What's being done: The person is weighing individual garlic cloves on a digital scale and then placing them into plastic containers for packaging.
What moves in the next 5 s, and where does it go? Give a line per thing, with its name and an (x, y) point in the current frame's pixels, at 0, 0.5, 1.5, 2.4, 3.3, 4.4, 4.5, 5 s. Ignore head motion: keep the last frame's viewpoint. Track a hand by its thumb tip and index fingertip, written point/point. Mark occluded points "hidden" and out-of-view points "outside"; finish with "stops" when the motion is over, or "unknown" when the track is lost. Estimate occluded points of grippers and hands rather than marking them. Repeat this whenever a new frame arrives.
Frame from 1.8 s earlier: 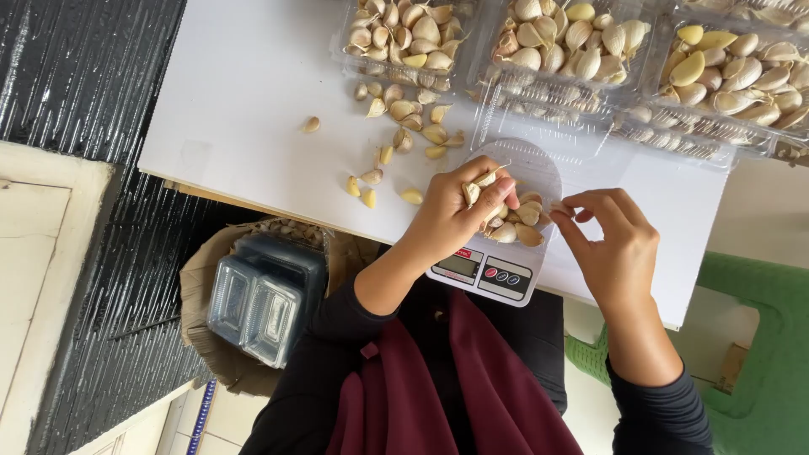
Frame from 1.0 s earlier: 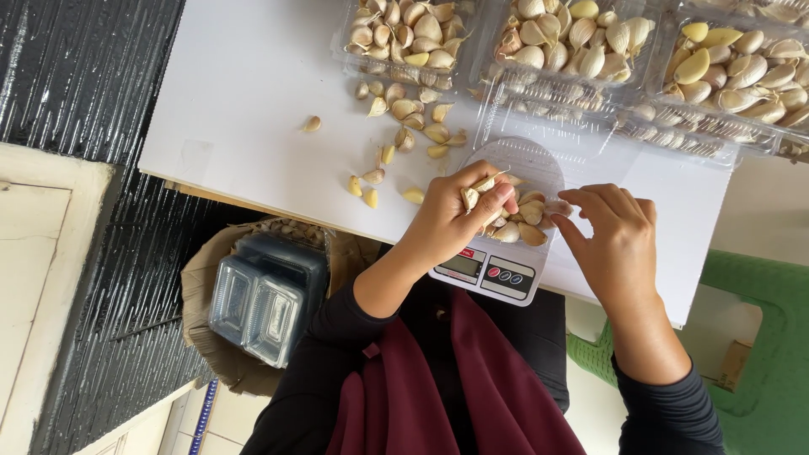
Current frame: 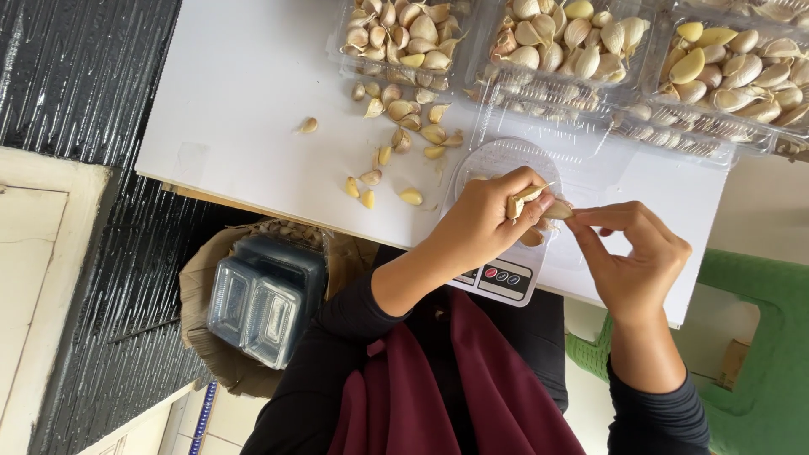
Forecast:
handful of garlic cloves: (522, 200) (503, 191) (495, 209) (497, 209) hidden hidden hidden hidden
left hand: (550, 203)/(541, 205) (529, 190)/(527, 184) (525, 210)/(506, 197) (525, 212)/(506, 198) (527, 230)/(525, 217) (526, 210)/(524, 213) (533, 212)/(533, 211) (564, 230)/(576, 185)
right hand: (572, 212)/(582, 219) (566, 214)/(570, 221) (594, 214)/(593, 216) (557, 233)/(564, 225) (522, 242)/(532, 218) (570, 239)/(569, 229) (559, 240)/(566, 226) (529, 243)/(543, 228)

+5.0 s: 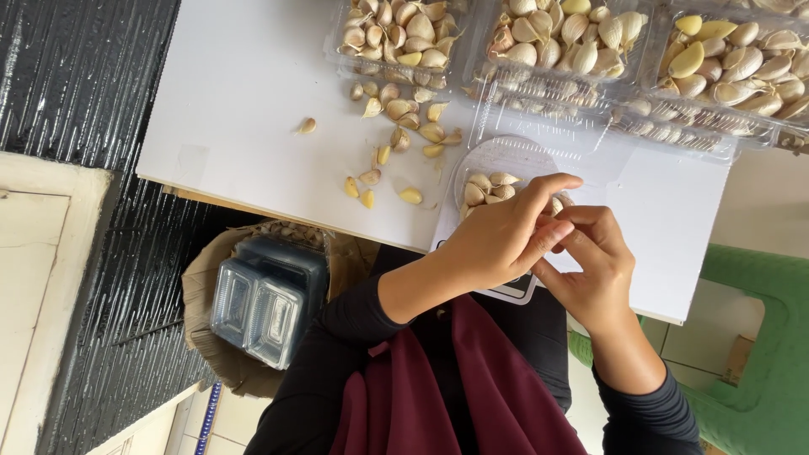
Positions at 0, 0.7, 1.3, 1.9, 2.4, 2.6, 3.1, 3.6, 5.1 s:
white garlic clove: hidden hidden hidden hidden (538, 233) (557, 230) (553, 239) (538, 238) (541, 238)
peeled yellow garlic clove: hidden hidden hidden hidden (524, 208) (525, 210) (498, 192) (508, 206) (538, 201)
left hand: (563, 227)/(575, 182) (562, 246)/(576, 192) (527, 226)/(546, 187) (528, 196)/(545, 170) (538, 220)/(549, 170) (527, 226)/(549, 174) (507, 200)/(515, 172) (515, 212)/(520, 190) (531, 239)/(522, 207)
right hand: (528, 241)/(542, 226) (570, 233)/(572, 218) (589, 234)/(587, 216) (562, 235)/(568, 226) (532, 235)/(537, 218) (549, 239)/(556, 217) (552, 254)/(548, 231) (543, 246)/(543, 236) (547, 205)/(547, 206)

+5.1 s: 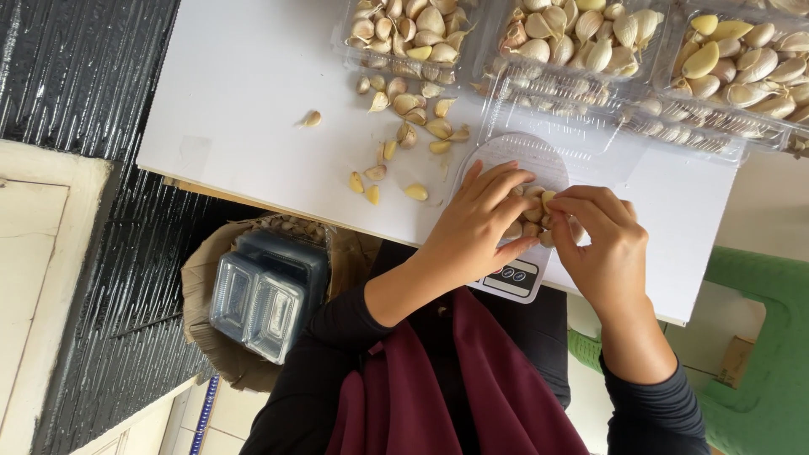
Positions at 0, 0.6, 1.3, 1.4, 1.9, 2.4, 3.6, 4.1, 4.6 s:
bunch of unpeeled garlic cloves: (406, 104) (406, 104) (406, 104) (406, 104) (406, 104) hidden (405, 116) (409, 119) (420, 130)
left hand: (539, 238)/(531, 207) (529, 229)/(532, 200) (399, 191)/(394, 155) (382, 192)/(359, 148) (409, 169)/(364, 112) (360, 135)/(347, 83) (408, 145)/(393, 97) (393, 131)/(382, 110) (403, 143)/(399, 116)
right hand: (557, 205)/(556, 206) (554, 214)/(553, 209) (504, 256)/(515, 184) (501, 249)/(514, 176) (403, 158)/(381, 113) (382, 141)/(361, 98) (416, 134)/(400, 112) (431, 123)/(412, 109) (432, 127)/(416, 110)

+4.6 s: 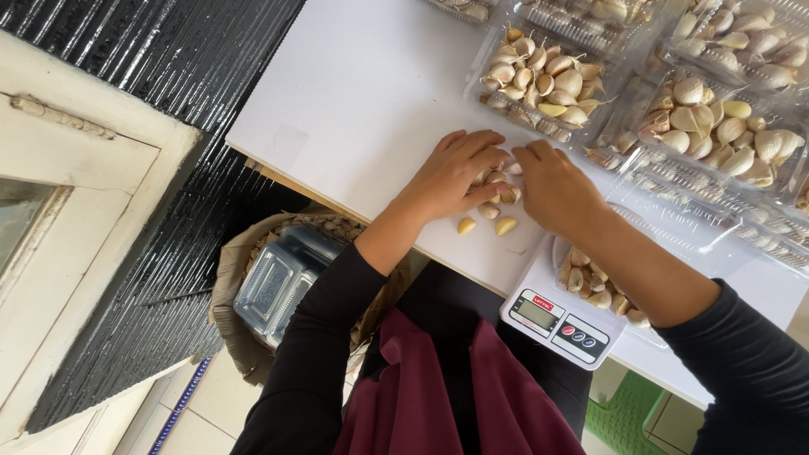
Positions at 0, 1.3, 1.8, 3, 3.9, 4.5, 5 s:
bunch of unpeeled garlic cloves: (506, 173) (513, 175) (511, 176) (462, 172) hidden hidden (638, 276)
left hand: (502, 187)/(504, 161) (518, 196)/(523, 154) (504, 236)/(515, 162) (414, 182)/(407, 148) (418, 186)/(420, 163) (436, 195)/(444, 177) (606, 278)/(614, 264)
right hand: (530, 178)/(516, 157) (541, 189)/(528, 171) (548, 202)/(541, 177) (440, 207)/(440, 172) (441, 186)/(448, 174) (568, 219)/(559, 226) (625, 284)/(640, 265)

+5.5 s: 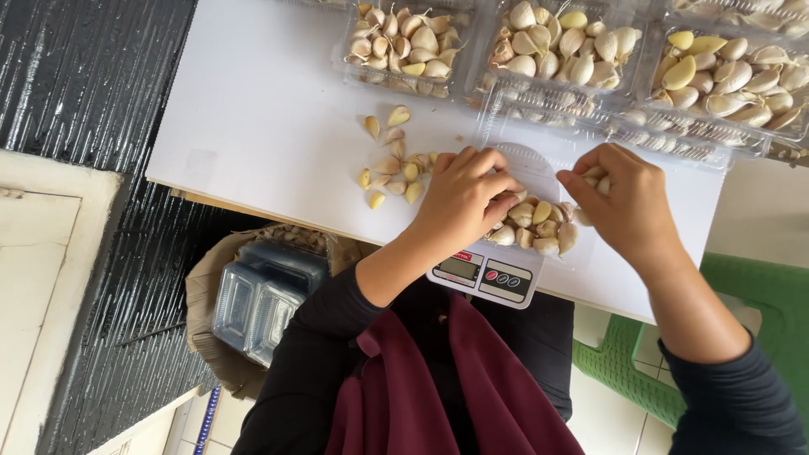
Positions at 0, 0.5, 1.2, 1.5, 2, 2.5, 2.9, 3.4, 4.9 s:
bunch of unpeeled garlic cloves: (597, 181) (604, 201) hidden hidden hidden hidden (584, 200) (598, 207) hidden
left hand: (518, 195)/(515, 192) (516, 209)/(522, 203) (522, 229)/(529, 217) (506, 212)/(512, 209) (483, 212)/(493, 207) (492, 222)/(493, 216) (508, 221)/(515, 218) (516, 218)/(507, 218) (540, 239)/(546, 217)
right hand: (563, 176)/(580, 181) (577, 198)/(575, 193) (546, 193)/(549, 194) (551, 196)/(549, 196) (520, 221)/(514, 205) (518, 215)/(516, 209) (560, 204)/(536, 187) (563, 211)/(573, 212) (566, 213)/(581, 200)

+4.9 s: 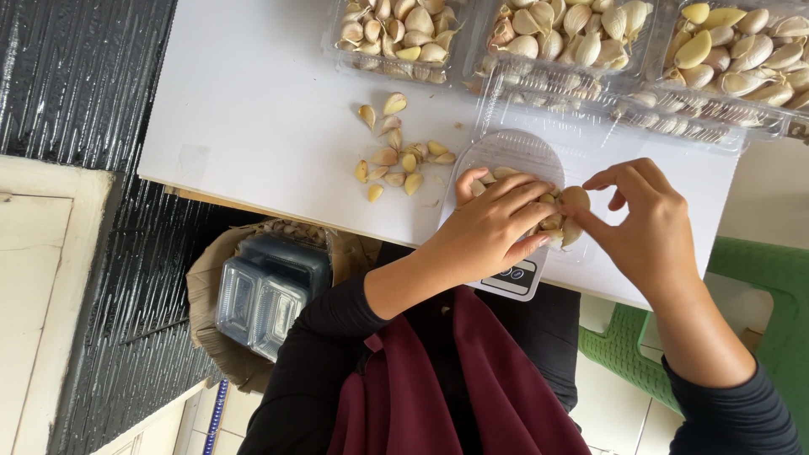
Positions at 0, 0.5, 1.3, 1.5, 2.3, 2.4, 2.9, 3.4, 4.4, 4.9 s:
clear plastic clamshell container: (528, 186) (528, 186) (528, 186) (528, 186) (528, 186) (528, 186) (528, 186) (528, 186) (528, 186) (527, 204)
left hand: (546, 232)/(552, 209) (540, 229)/(548, 207) (461, 199)/(471, 195) (473, 205)/(472, 199) (472, 220)/(467, 208) (472, 221)/(468, 209) (470, 220)/(468, 201) (471, 219)/(470, 200) (448, 169)/(453, 119) (439, 175)/(480, 168)
right hand: (573, 204)/(589, 190) (584, 206)/(594, 200) (534, 206)/(523, 174) (537, 195)/(524, 171) (494, 193)/(503, 180) (496, 191)/(505, 177) (482, 200)/(485, 192) (488, 211)/(487, 195) (635, 181)/(658, 135) (652, 215)/(613, 207)

